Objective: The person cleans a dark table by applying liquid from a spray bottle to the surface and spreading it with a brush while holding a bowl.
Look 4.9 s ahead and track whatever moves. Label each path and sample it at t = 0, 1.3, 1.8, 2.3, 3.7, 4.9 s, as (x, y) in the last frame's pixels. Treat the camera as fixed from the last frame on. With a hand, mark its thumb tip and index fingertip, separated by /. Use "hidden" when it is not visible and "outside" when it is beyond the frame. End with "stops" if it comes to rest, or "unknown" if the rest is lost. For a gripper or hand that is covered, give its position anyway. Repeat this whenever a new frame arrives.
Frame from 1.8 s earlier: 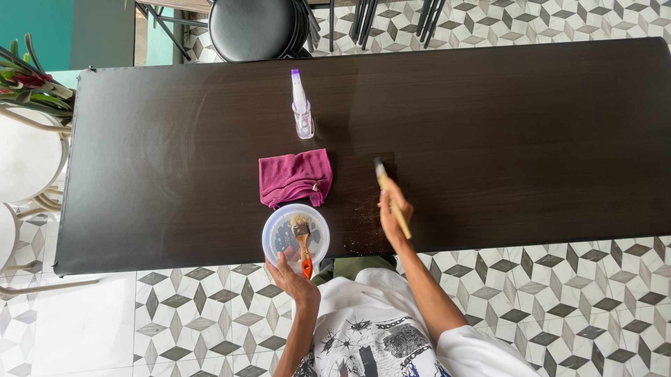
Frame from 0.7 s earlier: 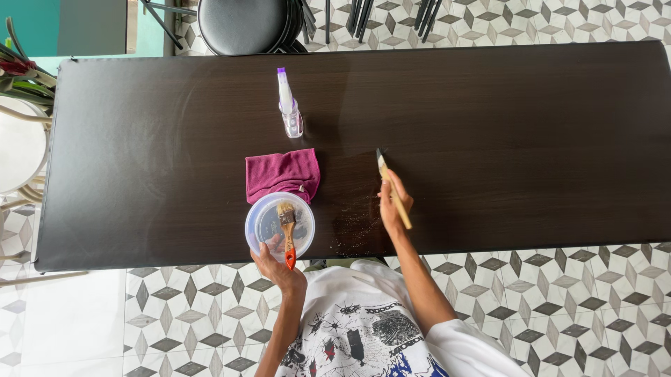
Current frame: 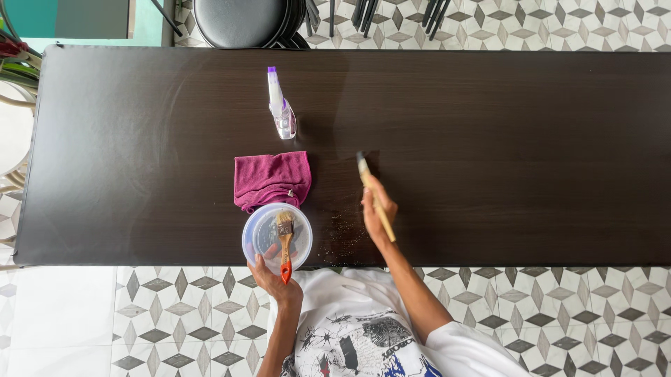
long wooden-handled brush: (375, 197) (363, 189) (378, 185) (387, 182) (365, 182) (373, 172)
clear plastic bowl: (277, 238) (274, 235) (268, 236) (261, 235) (258, 233) (253, 233)
short brush with red-tipped handle: (285, 243) (282, 241) (276, 242) (270, 240) (267, 239) (262, 239)
left hand: (258, 259)/(257, 244) (252, 254)/(252, 240) (248, 257)/(248, 241) (241, 254)/(243, 241) (238, 255)/(238, 238) (231, 255)/(231, 240)
right hand: (366, 190)/(367, 176) (354, 183)/(354, 171) (368, 180)/(370, 168) (378, 175)/(381, 163) (356, 176)/(356, 164) (364, 166)/(366, 153)

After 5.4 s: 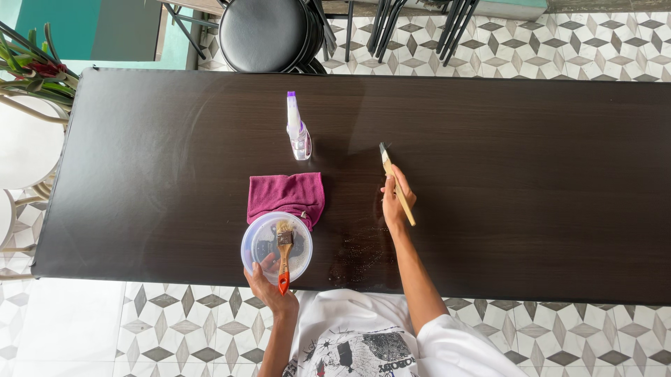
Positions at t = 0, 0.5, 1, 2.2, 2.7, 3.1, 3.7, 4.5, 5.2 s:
long wooden-handled brush: (396, 184) (403, 201) (400, 207) (384, 192) (374, 185) (404, 171) (401, 168) (381, 170) (383, 164)
clear plastic bowl: (277, 247) (278, 247) (281, 246) (287, 245) (287, 245) (286, 246) (286, 240) (294, 247) (289, 248)
short brush with red-tipped handle: (284, 253) (286, 253) (288, 253) (293, 252) (294, 253) (293, 254) (293, 248) (301, 253) (295, 254)
left hand: (254, 266)/(254, 253) (255, 265)/(256, 252) (259, 265)/(260, 251) (264, 259)/(263, 246) (284, 266)/(261, 252) (262, 263)/(263, 243) (262, 255)/(263, 238) (271, 261)/(270, 244) (265, 264)/(267, 247)
right hand: (387, 177)/(390, 166) (395, 193)/(398, 182) (394, 200)/(395, 188) (377, 187)/(377, 176) (365, 181)/(364, 170) (395, 163)/(396, 155) (394, 160)/(395, 152) (374, 164)/(372, 156) (372, 158)/(372, 148)

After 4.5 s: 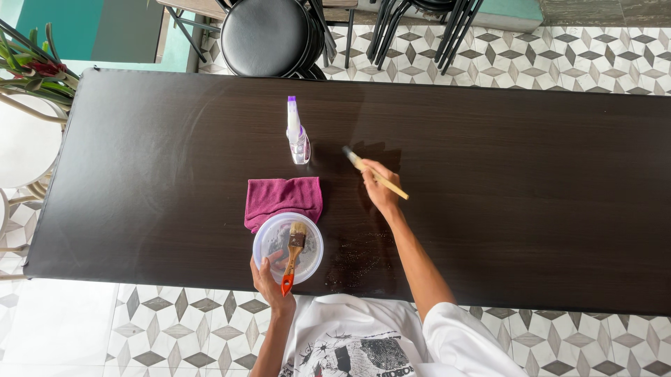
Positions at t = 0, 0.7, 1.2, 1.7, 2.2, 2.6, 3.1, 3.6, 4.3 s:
long wooden-handled brush: (375, 174) (378, 168) (387, 167) (382, 167) (385, 166) (385, 167) (389, 166) (388, 175) (402, 176)
right hand: (368, 168)/(367, 160) (367, 162)/(367, 152) (379, 160)/(380, 151) (373, 161)/(374, 150) (377, 160)/(378, 150) (376, 161)/(377, 151) (380, 160)/(382, 149) (379, 169)/(379, 158) (394, 169)/(396, 158)

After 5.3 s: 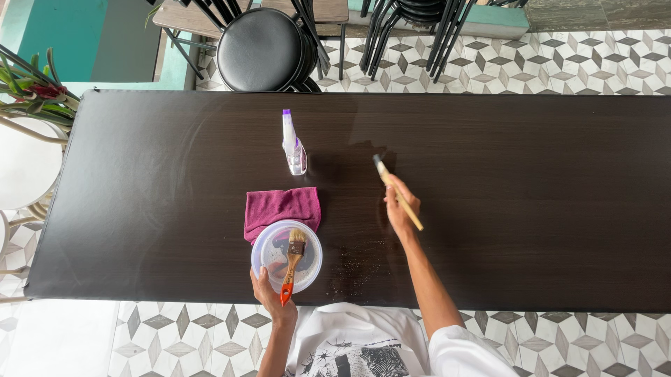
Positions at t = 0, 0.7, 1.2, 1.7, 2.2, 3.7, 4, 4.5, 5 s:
long wooden-handled brush: (397, 193) (391, 186) (391, 183) (388, 180) (385, 181) (392, 164) (383, 161) (380, 152) (387, 147)
clear plastic bowl: (287, 256) (288, 257) (290, 258) (291, 257) (288, 258) (303, 232) (303, 222) (296, 215) (296, 221)
short brush with red-tipped handle: (292, 264) (294, 263) (296, 264) (296, 265) (295, 265) (308, 239) (307, 229) (299, 223) (299, 228)
left hand: (262, 271)/(265, 257) (263, 271)/(268, 255) (265, 272)/(270, 256) (265, 273)/(269, 257) (263, 274)/(269, 257) (281, 241)/(278, 226) (281, 228)/(277, 215) (274, 221)/(277, 211) (274, 226)/(274, 213)
right hand: (392, 186)/(393, 175) (385, 181)/(386, 170) (386, 178)/(387, 167) (381, 176)/(382, 165) (377, 176)/(378, 165) (383, 158)/(384, 148) (374, 157)/(374, 147) (369, 149)/(365, 143) (378, 144)/(373, 142)

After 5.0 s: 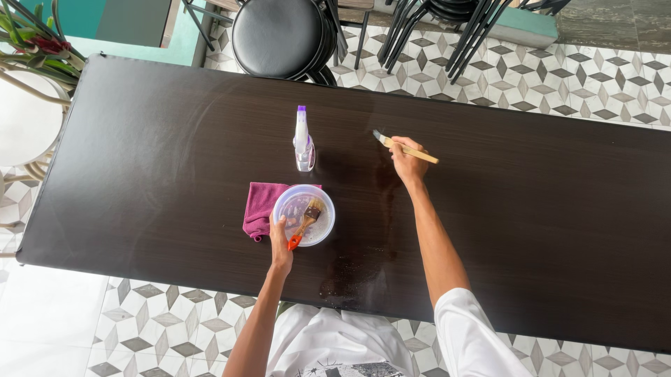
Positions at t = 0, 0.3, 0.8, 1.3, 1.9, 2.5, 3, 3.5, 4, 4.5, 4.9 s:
long wooden-handled brush: (405, 148) (394, 179) (359, 235) (359, 243) (354, 242) (385, 240) (395, 237) (427, 207) (381, 172) (388, 169) (380, 165)
clear plastic bowl: (304, 215) (304, 216) (314, 227) (305, 233) (304, 229) (314, 221) (324, 221) (320, 209) (301, 204) stops
short brush with red-tipped handle: (306, 222) (306, 224) (314, 237) (307, 242) (306, 240) (317, 232) (328, 231) (324, 218) (305, 212) stops
left hand: (282, 218)/(282, 204) (282, 219)/(281, 205) (291, 232)/(284, 209) (279, 240)/(272, 214) (277, 235)/(269, 209) (287, 232)/(277, 207) (299, 230)/(287, 210) (296, 215)/(287, 197) (278, 204)/(283, 187) stops
right hand: (395, 144)/(391, 141) (378, 171)/(370, 169) (337, 223)/(333, 216) (336, 229)/(333, 223) (323, 227)/(322, 220) (357, 230)/(352, 224) (370, 228)/(365, 226) (407, 197)/(400, 191) (368, 165)/(368, 157) (378, 161)/(380, 151) (370, 160)/(371, 149)

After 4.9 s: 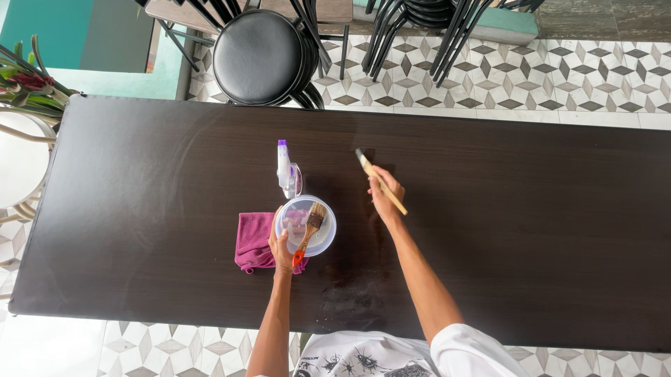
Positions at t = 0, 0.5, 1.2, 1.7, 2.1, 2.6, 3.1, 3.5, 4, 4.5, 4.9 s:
long wooden-handled brush: (381, 182) (393, 189) (393, 194) (397, 196) (399, 196) (405, 196) (401, 193) (388, 189) (384, 193) (389, 191) (388, 189)
right hand: (370, 177)/(370, 167) (382, 182)/(382, 174) (382, 186)/(382, 180) (389, 189)/(389, 181) (391, 189)/(391, 181) (395, 190)/(395, 183) (393, 186)/(393, 179) (380, 184)/(380, 176) (374, 190)/(374, 179) (380, 184)/(380, 177) (381, 184)/(381, 176)

